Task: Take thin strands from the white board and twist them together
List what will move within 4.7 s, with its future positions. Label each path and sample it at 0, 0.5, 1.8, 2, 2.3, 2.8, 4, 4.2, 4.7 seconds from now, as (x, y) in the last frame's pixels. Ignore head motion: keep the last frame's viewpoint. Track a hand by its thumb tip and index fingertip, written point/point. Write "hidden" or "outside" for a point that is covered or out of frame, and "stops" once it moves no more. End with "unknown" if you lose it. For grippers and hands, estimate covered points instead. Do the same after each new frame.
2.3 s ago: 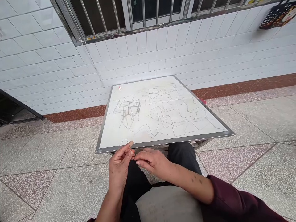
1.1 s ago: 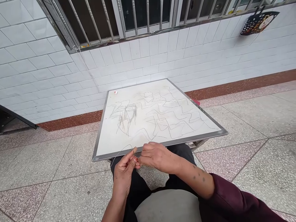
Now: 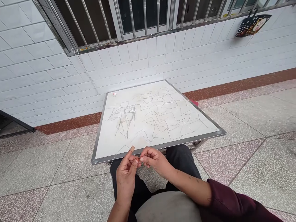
thin wire strand: (139, 162) (138, 155) (131, 155) (135, 154) (141, 151) (144, 147) (145, 149) stops
left hand: (137, 159)/(132, 147) (139, 160)/(134, 149) (120, 150)/(120, 147) (134, 149)/(132, 142) (141, 149)/(141, 141) (146, 147)/(142, 138) (144, 144)/(136, 136) stops
right hand: (139, 159)/(141, 159) (144, 153)/(144, 147) (144, 151)/(142, 151) (143, 152)/(142, 153) (146, 151)/(145, 152) (148, 146)/(147, 147) (147, 148)/(147, 147) (147, 148)/(146, 146) (148, 149)/(146, 154)

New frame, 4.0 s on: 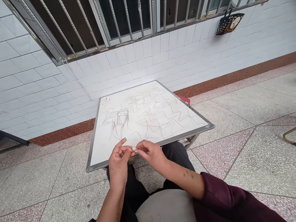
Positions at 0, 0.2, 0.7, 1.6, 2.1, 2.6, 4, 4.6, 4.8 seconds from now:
thin wire strand: (135, 151) (135, 151) (133, 153) (133, 154) (137, 153) (141, 158) (135, 154) (130, 153) (130, 154)
left hand: (132, 147)/(126, 139) (132, 147)/(125, 139) (132, 148)/(126, 140) (132, 148)/(129, 141) (116, 149)/(114, 143) (144, 161)/(138, 150) (142, 160)/(137, 150) (123, 155)/(124, 147) (127, 156)/(127, 147)
right hand: (137, 150)/(137, 149) (137, 150)/(136, 149) (138, 151)/(136, 156) (134, 154)/(135, 155) (137, 149)/(138, 149) (138, 149)/(137, 149) (135, 147)/(131, 148) (137, 147)/(133, 149) (137, 149)/(133, 151)

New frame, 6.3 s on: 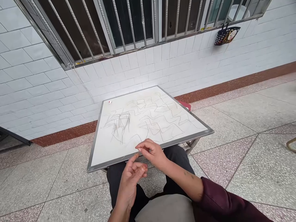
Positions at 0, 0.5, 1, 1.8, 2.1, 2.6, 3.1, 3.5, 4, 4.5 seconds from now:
thin wire strand: (141, 157) (142, 155) (141, 154) (136, 162) (136, 162) (135, 162) (135, 162) (136, 162) (137, 162) (140, 157)
left hand: (142, 165)/(139, 154) (146, 165)/(143, 155) (138, 162)/(143, 155) (133, 159)/(127, 152) (133, 160)/(128, 152) (132, 160)/(130, 153) (132, 161)/(128, 153) (132, 160)/(128, 151) (136, 156)/(134, 149) (124, 150)/(126, 144)
right hand: (140, 149)/(136, 149) (140, 146)/(139, 146) (140, 146)/(140, 146) (138, 166)/(136, 157) (137, 158)/(136, 158) (137, 159)/(137, 159) (137, 162)/(137, 162) (136, 165)/(137, 162) (137, 164)/(139, 163) (143, 160)/(143, 159)

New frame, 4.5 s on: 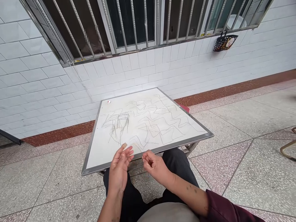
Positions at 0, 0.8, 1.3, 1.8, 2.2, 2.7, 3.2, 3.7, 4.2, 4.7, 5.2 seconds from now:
thin wire strand: (140, 160) (143, 164) (143, 166) (144, 163) (142, 161) (144, 152) (144, 128) (138, 126) hidden hidden hidden
left hand: (124, 151)/(126, 145) (132, 156)/(135, 149) (133, 158)/(135, 150) (132, 158)/(135, 150) (131, 153)/(131, 148) (124, 149)/(125, 144) (117, 154)/(119, 152) (117, 156)/(119, 154) stops
right hand: (143, 162)/(144, 161) (152, 167)/(148, 170) (151, 169)/(148, 172) (151, 167)/(147, 172) (150, 162)/(147, 164) (151, 152)/(147, 156) (143, 130)/(143, 133) (140, 125)/(138, 127) (143, 124)/(145, 123) (116, 141)/(117, 139) (113, 143)/(114, 142)

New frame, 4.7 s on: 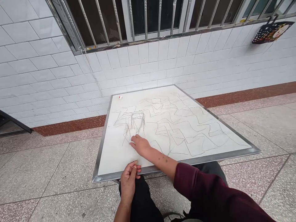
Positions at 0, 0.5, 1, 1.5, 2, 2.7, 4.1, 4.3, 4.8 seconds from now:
thin wire strand: hidden (128, 136) (138, 140) (162, 175) (166, 183) (166, 187) (166, 192) stops
left hand: (136, 165)/(137, 162) (137, 165)/(137, 162) (135, 166)/(135, 162) (158, 168)/(153, 159) (164, 177)/(156, 169) (164, 179)/(156, 170) (163, 186)/(157, 176) (161, 186)/(157, 176) (161, 184)/(158, 175)
right hand: (131, 144)/(131, 142) (127, 146)/(128, 144) (138, 139)/(138, 140) (168, 179)/(167, 180) (174, 190)/(170, 189) (172, 191)/(169, 193) (170, 197)/(167, 203) (169, 198)/(166, 203) (169, 196)/(165, 198)

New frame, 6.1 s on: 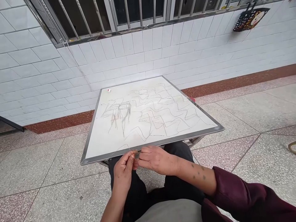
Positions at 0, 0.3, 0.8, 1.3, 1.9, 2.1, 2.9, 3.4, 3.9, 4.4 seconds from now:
thin wire strand: (136, 158) (136, 159) (136, 154) (141, 154) (142, 158) (142, 158) (145, 158) (147, 160) (149, 159) (135, 159)
left hand: (135, 154)/(137, 150) (137, 155)/(140, 151) (134, 153)/(134, 149) (133, 156)/(133, 152) (135, 158)/(138, 153) (139, 159)/(138, 152) (144, 162)/(142, 153) (144, 165)/(141, 152) (145, 165)/(143, 151) (145, 164)/(145, 166)
right hand: (141, 163)/(139, 165) (139, 166)/(141, 167) (141, 154)/(139, 156) (144, 152)/(147, 140) (144, 151)/(145, 148) (144, 151)/(145, 148) (148, 149)/(149, 151) (150, 149)/(150, 153) (153, 150)/(153, 155) (138, 157)/(137, 155)

